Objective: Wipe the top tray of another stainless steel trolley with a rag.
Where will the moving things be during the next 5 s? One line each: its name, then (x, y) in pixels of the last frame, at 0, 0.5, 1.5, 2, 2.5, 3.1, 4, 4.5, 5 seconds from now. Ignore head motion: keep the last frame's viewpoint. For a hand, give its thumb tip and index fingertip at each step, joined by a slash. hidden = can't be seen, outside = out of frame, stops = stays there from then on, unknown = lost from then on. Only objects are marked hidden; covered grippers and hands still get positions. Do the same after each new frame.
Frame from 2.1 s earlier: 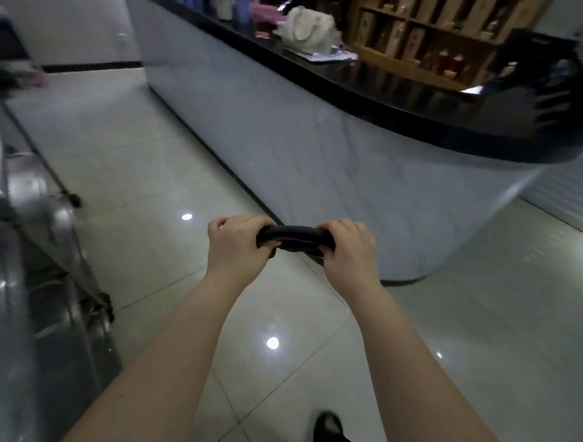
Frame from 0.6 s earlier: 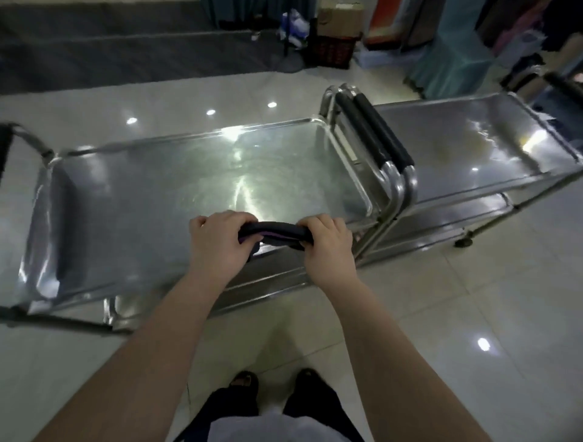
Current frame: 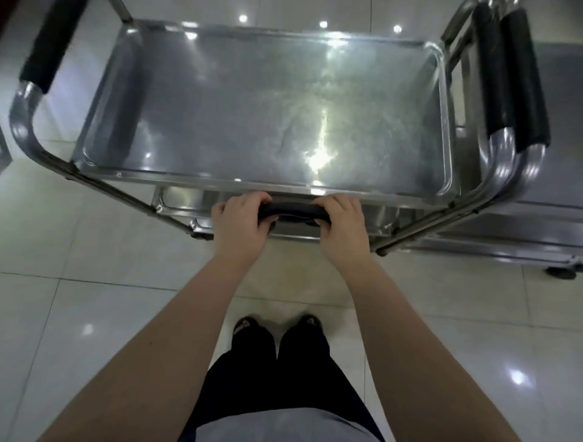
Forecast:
dark gray and purple rag: (293, 212) (285, 231) (333, 182) (313, 195) (339, 200) (337, 203) (364, 196) (354, 202) (279, 201)
left hand: (272, 217)/(268, 203) (268, 228)/(269, 220) (285, 173)/(286, 160) (283, 166)/(284, 153) (298, 172)/(295, 156) (302, 177)/(295, 157) (304, 178)/(297, 157) (301, 179)/(296, 159) (279, 170)/(281, 156)
right hand: (323, 223)/(314, 207) (305, 236)/(301, 225) (321, 177)/(324, 165) (303, 192)/(301, 179) (331, 196)/(333, 183) (331, 201)/(331, 186) (358, 195)/(360, 181) (348, 200)/(351, 186) (269, 201)/(270, 186)

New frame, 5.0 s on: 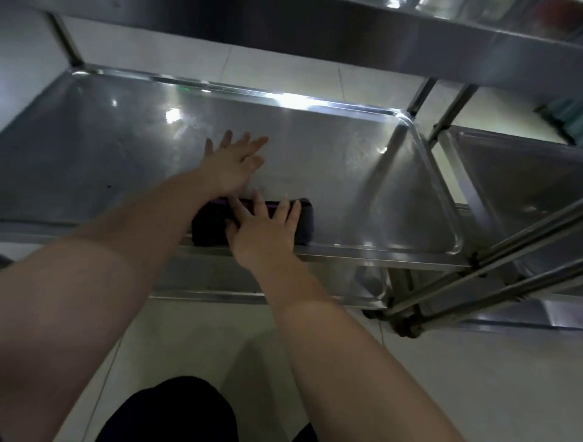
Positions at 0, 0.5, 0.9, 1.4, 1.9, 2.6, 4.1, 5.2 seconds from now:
dark gray and purple rag: (253, 221) (250, 213) (216, 158) (200, 215) (195, 209) (49, 211) (56, 216) (123, 147)
left hand: (258, 160)/(262, 138) (267, 199)/(257, 172) (241, 153)/(237, 137) (248, 204)/(243, 181) (251, 204)/(242, 183) (96, 195)/(93, 172) (106, 217)/(112, 182) (155, 153)/(160, 129)
right hand: (233, 219)/(237, 193) (296, 184)/(290, 175) (277, 200)/(280, 176) (276, 202)/(281, 178) (265, 207)/(264, 180) (167, 184)/(175, 160) (146, 198)/(162, 164) (144, 198)/(170, 162)

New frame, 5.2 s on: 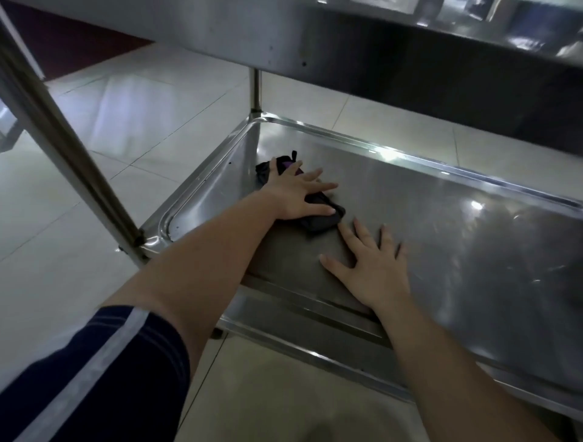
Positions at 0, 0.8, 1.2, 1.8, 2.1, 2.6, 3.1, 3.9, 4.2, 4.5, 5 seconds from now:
dark gray and purple rag: (300, 193) (203, 234) (233, 246) (241, 252) (416, 304) (469, 319) (482, 329) (478, 346) (480, 351) (501, 372) (451, 434)
left hand: (333, 207)/(332, 181) (252, 237)/(233, 202) (304, 255)/(282, 219) (314, 260)/(282, 224) (482, 329)/(446, 272) (401, 257)/(399, 229) (410, 276)/(408, 245) (443, 273)/(438, 253) (489, 342)/(472, 310) (493, 393)/(487, 338) (432, 429)/(424, 400)
right hand: (324, 254)/(343, 218) (327, 253)/(341, 220) (403, 265)/(406, 237) (404, 265)/(406, 238) (455, 242)/(444, 223) (458, 318)/(449, 281) (452, 328)/(442, 290) (470, 336)/(457, 299) (504, 353)/(496, 334) (521, 380)/(525, 354) outside/(473, 427)

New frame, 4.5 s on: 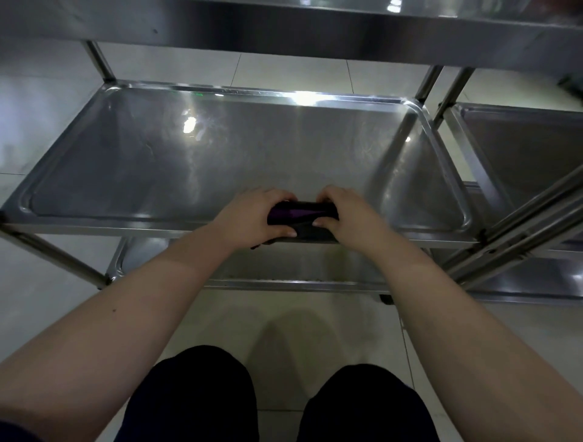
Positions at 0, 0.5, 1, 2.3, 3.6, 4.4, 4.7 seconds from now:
dark gray and purple rag: (302, 220) (307, 281) (313, 292) (336, 230) (324, 223) (363, 230) (363, 217)
left hand: (295, 233)/(294, 202) (293, 281)/(289, 267) (295, 289)/(293, 277) (296, 247)/(295, 232) stops
right hand: (314, 220)/(317, 203) (323, 287)/(320, 270) (329, 293)/(329, 283) (327, 237)/(328, 222) (315, 228)/(316, 213) (353, 232)/(356, 218) (351, 222)/(356, 209)

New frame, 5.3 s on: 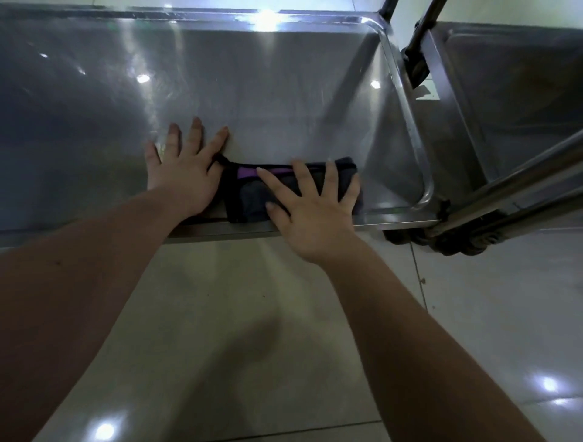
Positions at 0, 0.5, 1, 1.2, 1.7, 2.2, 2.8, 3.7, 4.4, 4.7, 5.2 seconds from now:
dark gray and purple rag: (291, 190) (260, 195) (250, 190) (216, 161) (178, 194) (184, 129) (142, 192) (66, 206) (76, 181) (35, 200) outside
left hand: (220, 157)/(221, 124) (208, 146)/(213, 124) (262, 160)/(260, 131) (225, 127)/(220, 101) (209, 176)/(205, 136) (233, 124)/(230, 98) (190, 200)/(188, 161) (113, 215)/(119, 182) (111, 188)/(114, 157) (85, 201)/(85, 167) outside
right hand: (274, 200)/(271, 166) (247, 204)/(246, 167) (303, 156)/(305, 139) (294, 165)/(300, 142) (284, 172)/(296, 141) (284, 170)/(295, 140) (218, 148)/(219, 119) (201, 159)/(208, 128) (195, 164)/(204, 132) (134, 154)/(129, 125) (69, 189)/(81, 146)

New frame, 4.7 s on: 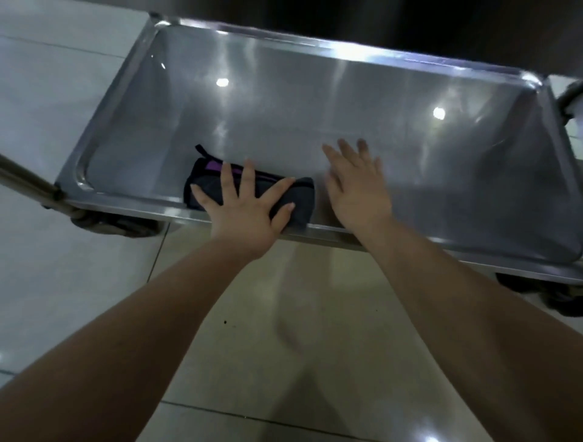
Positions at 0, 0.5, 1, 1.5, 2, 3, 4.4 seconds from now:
dark gray and purple rag: (251, 191) (172, 183) (223, 123) (121, 164) (129, 178) (140, 159) (129, 175)
left hand: (292, 201)/(287, 171) (215, 185)/(215, 155) (258, 128)/(256, 109) (168, 162)/(163, 137) (166, 182)/(159, 150) (173, 163)/(175, 134) (167, 182)/(169, 152)
right hand: (331, 169)/(328, 143) (273, 187)/(282, 152) (275, 187)/(285, 151) (275, 186)/(284, 152) (276, 186)/(285, 154) (232, 177)/(246, 144) (360, 194)/(364, 166)

